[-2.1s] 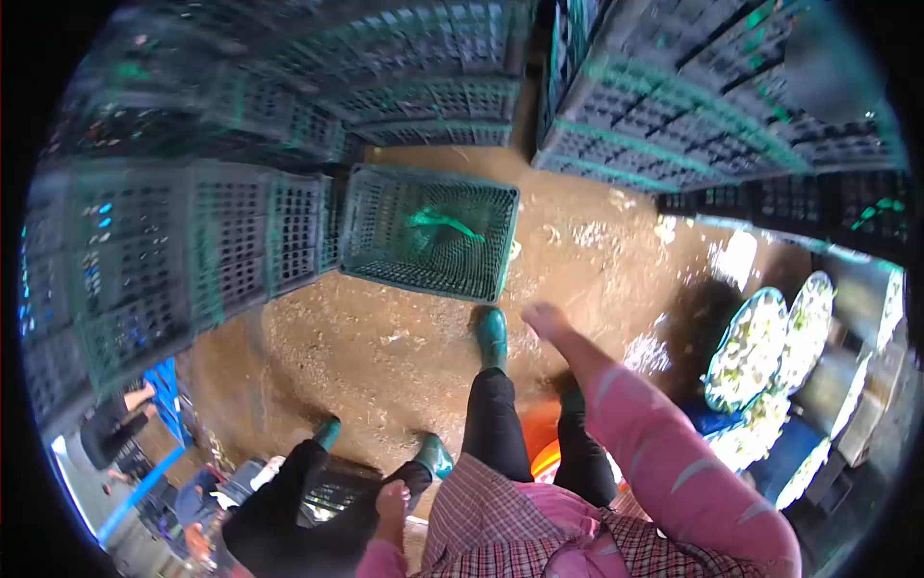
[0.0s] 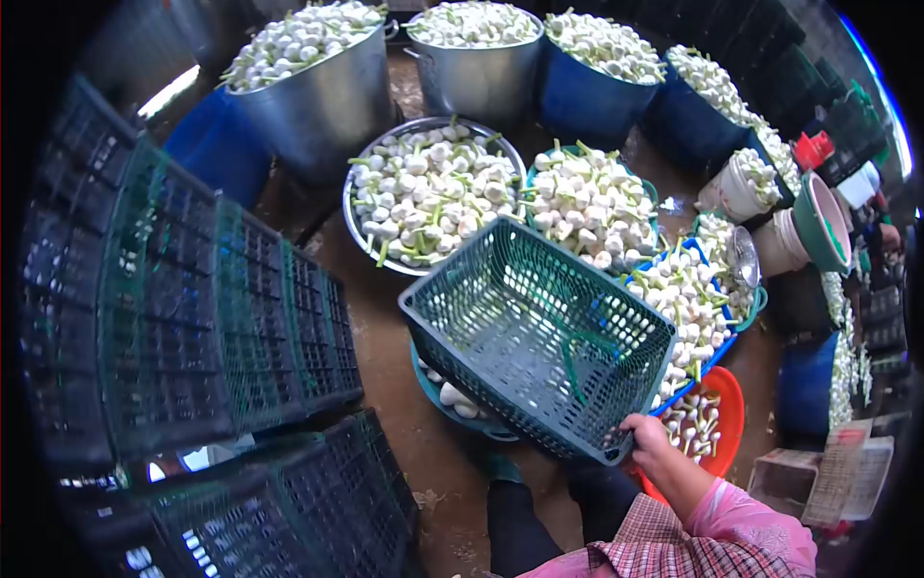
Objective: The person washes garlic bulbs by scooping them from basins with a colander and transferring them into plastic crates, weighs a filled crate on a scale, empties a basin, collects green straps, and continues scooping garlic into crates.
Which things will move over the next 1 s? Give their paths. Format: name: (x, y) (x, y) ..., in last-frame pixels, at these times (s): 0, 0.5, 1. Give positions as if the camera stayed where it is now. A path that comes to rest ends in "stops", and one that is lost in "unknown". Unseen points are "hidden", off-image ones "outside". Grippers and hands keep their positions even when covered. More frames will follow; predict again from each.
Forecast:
dark green plastic crate: (537, 341) (509, 224) (487, 146)

